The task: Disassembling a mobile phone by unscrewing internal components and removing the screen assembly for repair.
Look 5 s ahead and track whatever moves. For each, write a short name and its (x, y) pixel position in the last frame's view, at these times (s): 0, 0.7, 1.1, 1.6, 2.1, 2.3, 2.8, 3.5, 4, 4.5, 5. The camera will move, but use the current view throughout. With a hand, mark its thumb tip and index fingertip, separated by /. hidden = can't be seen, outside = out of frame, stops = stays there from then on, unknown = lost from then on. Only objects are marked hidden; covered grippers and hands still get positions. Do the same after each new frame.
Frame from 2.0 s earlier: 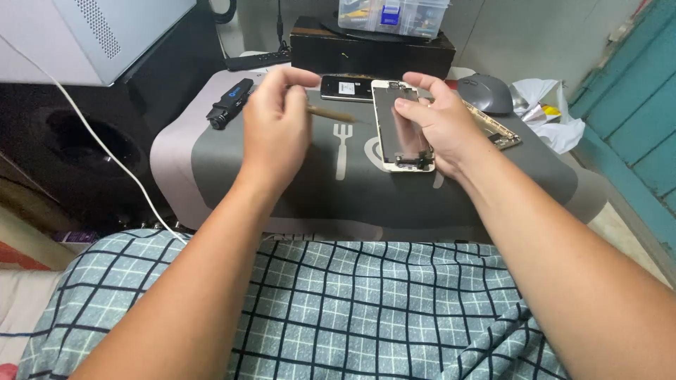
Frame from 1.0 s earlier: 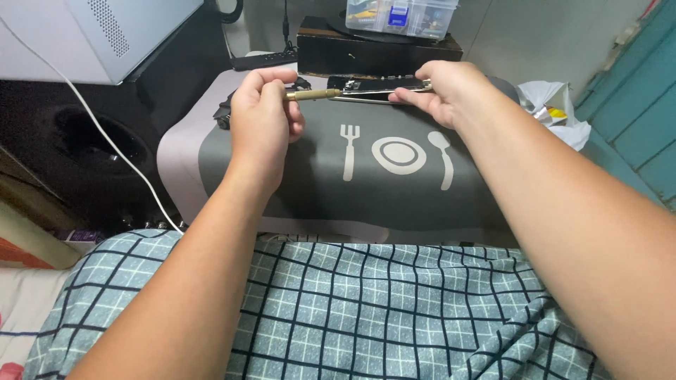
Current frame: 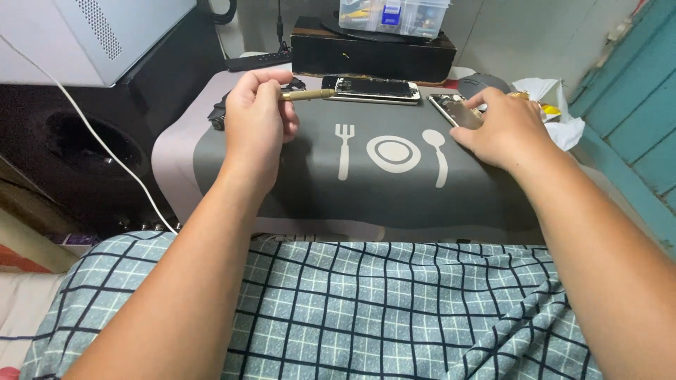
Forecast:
gold precision screwdriver: (304, 94) (302, 94) (299, 87) (298, 86) (300, 86) (300, 86) (301, 80) (258, 52) (330, 117) (295, 86) (325, 104)
gold phone rear housing: (461, 114) (416, 150) (386, 144) (399, 154) (381, 144) (380, 143) (386, 143) (386, 143) (386, 143) (389, 138) (395, 142)
phone logic board: hidden hidden hidden hidden hidden hidden (446, 103) (445, 97) (367, 138) (339, 97) (356, 124)
left hand: (271, 87)/(287, 76) (270, 88)/(286, 76) (266, 84)/(280, 71) (263, 82)/(278, 71) (266, 83)/(281, 72) (269, 82)/(280, 70) (271, 75)/(275, 59) (274, 49)/(293, 68) (365, 153)/(357, 136) (325, 113)/(309, 106) (340, 134)/(319, 119)
right hand: (459, 133)/(474, 109) (451, 173)/(410, 135) (445, 131)/(419, 102) (418, 151)/(407, 116) (382, 168)/(376, 113) (392, 166)/(366, 118) (459, 115)/(484, 125) (469, 113)/(473, 106) (400, 145)/(395, 134) (357, 170)/(353, 140) (360, 167)/(352, 149)

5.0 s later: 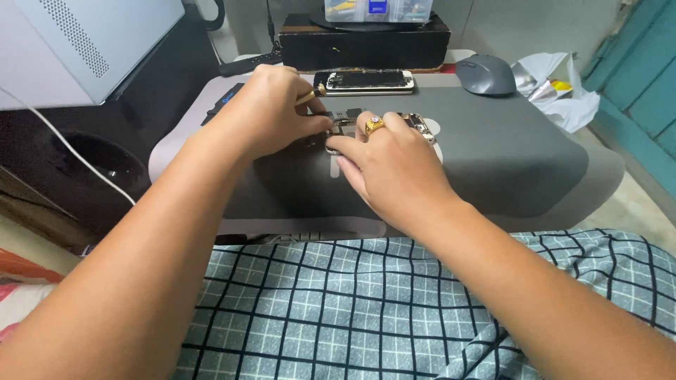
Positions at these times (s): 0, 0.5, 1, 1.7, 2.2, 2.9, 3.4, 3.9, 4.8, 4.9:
gold precision screwdriver: (306, 97) (325, 98) (332, 100) (322, 116) (200, 77) (212, 64) (221, 70) (229, 72) (266, 68) (287, 75)
gold phone rear housing: (380, 131) (379, 131) (378, 131) (376, 133) (365, 131) (356, 129) stops
left hand: (324, 127)/(301, 113) (335, 128)/(331, 114) (335, 128)/(334, 114) (320, 126)/(326, 122) (139, 14)/(196, 37) (229, 71)/(230, 67) (241, 77)/(244, 70) (247, 77)/(251, 73) (263, 60)/(268, 61) (283, 67)/(291, 68)
right hand: (344, 159)/(334, 142) (348, 155)/(345, 139) (353, 153)/(347, 140) (354, 159)/(346, 141) (365, 145)/(359, 121) (355, 116)/(346, 97) (362, 113)/(349, 102) (362, 114)/(349, 104) (359, 110)/(352, 97) (358, 113)/(352, 104)

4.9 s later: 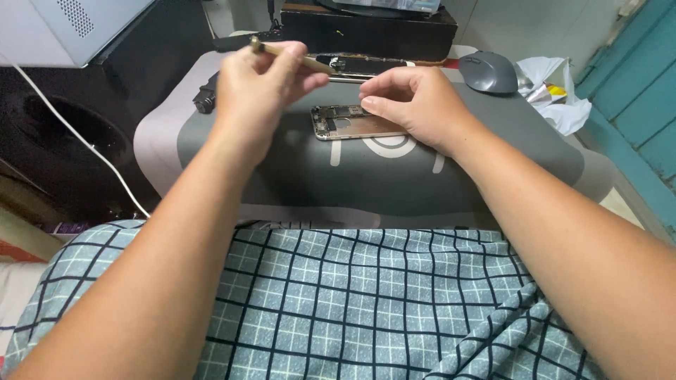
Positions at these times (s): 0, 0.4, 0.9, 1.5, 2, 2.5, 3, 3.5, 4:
gold precision screwdriver: (301, 60) (319, 71) (322, 75) stops
left hand: (298, 52)/(305, 54) (320, 61)/(327, 68) (325, 65)/(333, 71) stops
right hand: (368, 105)/(362, 95) (370, 108)/(367, 104) (369, 106)/(369, 106) stops

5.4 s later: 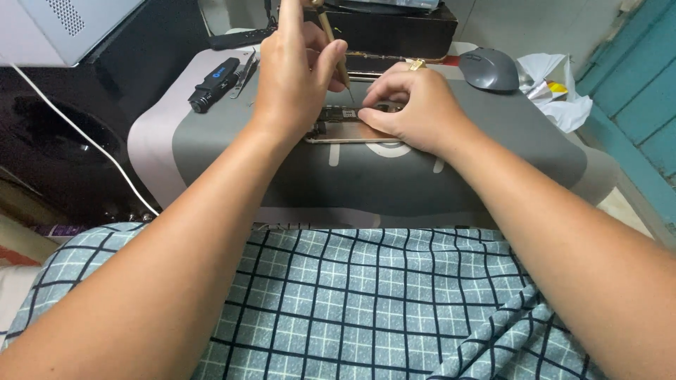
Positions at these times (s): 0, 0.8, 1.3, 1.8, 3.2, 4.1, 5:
gold precision screwdriver: (333, 44) (338, 50) (352, 51) (356, 52) (349, 36) (345, 24) outside
gold phone rear housing: (357, 126) (357, 127) (357, 126) (358, 127) (358, 124) (361, 107) (368, 80)
left hand: (339, 46)/outside (347, 56)/outside (353, 61)/outside (357, 58)/outside (352, 56)/outside (350, 39)/outside outside
right hand: (366, 115)/(370, 111) (368, 114)/(369, 114) (369, 114)/(369, 113) (367, 116)/(368, 117) (367, 112)/(367, 111) (371, 99)/(370, 94) (375, 65)/(373, 64)

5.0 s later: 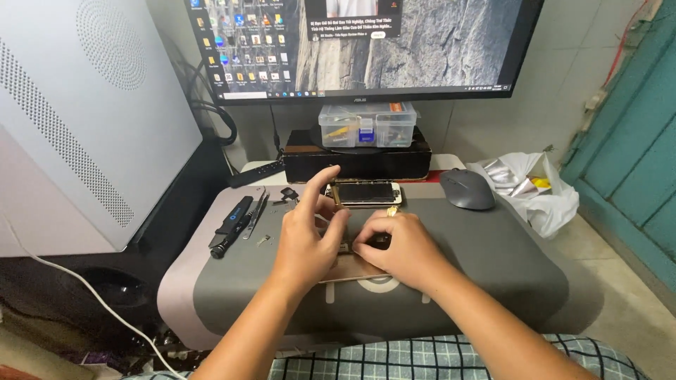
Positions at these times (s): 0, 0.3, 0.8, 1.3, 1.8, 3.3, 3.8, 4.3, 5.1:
gold precision screwdriver: (337, 203) (336, 197) (340, 201) (251, 190) (218, 193) (217, 206) (219, 206) (209, 206) (216, 190)
white-framed phone screen assembly: (365, 193) (365, 193) (365, 193) (365, 193) (365, 193) (365, 193) (365, 193) (365, 193) (368, 175)
gold phone rear housing: (356, 263) (349, 257) (347, 260) (337, 261) (328, 259) (296, 269) (302, 269) (326, 255) (326, 255)
phone logic board: hidden hidden (343, 241) (338, 240) (338, 238) (326, 240) (343, 230) (358, 220) (358, 220)
left hand: (342, 216)/(336, 171) (338, 208)/(334, 160) (336, 208)/(340, 160) (256, 195)/(224, 161) (219, 195)/(179, 163) (211, 202)/(185, 177) (212, 200)/(187, 176) (205, 201)/(180, 173) (221, 222)/(253, 207)
right hand: (361, 251)/(360, 247) (360, 244)/(359, 241) (360, 244)/(358, 240) (356, 248)/(352, 228) (356, 244)/(350, 232) (327, 273)/(307, 260) (329, 273)/(310, 257) (368, 205)/(368, 175) (368, 213)/(374, 171)

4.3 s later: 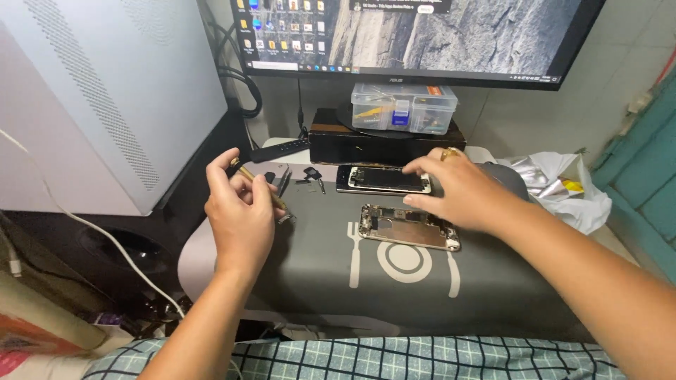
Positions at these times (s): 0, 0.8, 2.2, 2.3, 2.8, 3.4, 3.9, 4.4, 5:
gold precision screwdriver: (260, 187) (269, 172) hidden hidden (296, 182) (343, 197) (406, 216) (387, 206) (384, 209)
white-framed phone screen assembly: (389, 179) (399, 175) (440, 214) (442, 218) (435, 231) (424, 241) (413, 296) (424, 243) (436, 238)
small silver metal bracket: (285, 217) (285, 217) hidden hidden hidden hidden hidden hidden (409, 243)
left hand: (258, 182)/(237, 154) (271, 203)/(302, 191) (286, 217)/(277, 219) (289, 216)/(276, 218) (293, 218)/(287, 220) (351, 240)/(347, 237) (411, 278)/(407, 274) (415, 273)/(397, 254) (403, 262)/(395, 252)
right hand: (408, 201)/(409, 171) (408, 208)/(416, 168) (427, 265)/(425, 219) (430, 264)/(428, 222) (444, 252)/(420, 217) (430, 265)/(463, 198) (410, 260)/(380, 278) (433, 239)/(414, 251) (428, 242)/(413, 262)

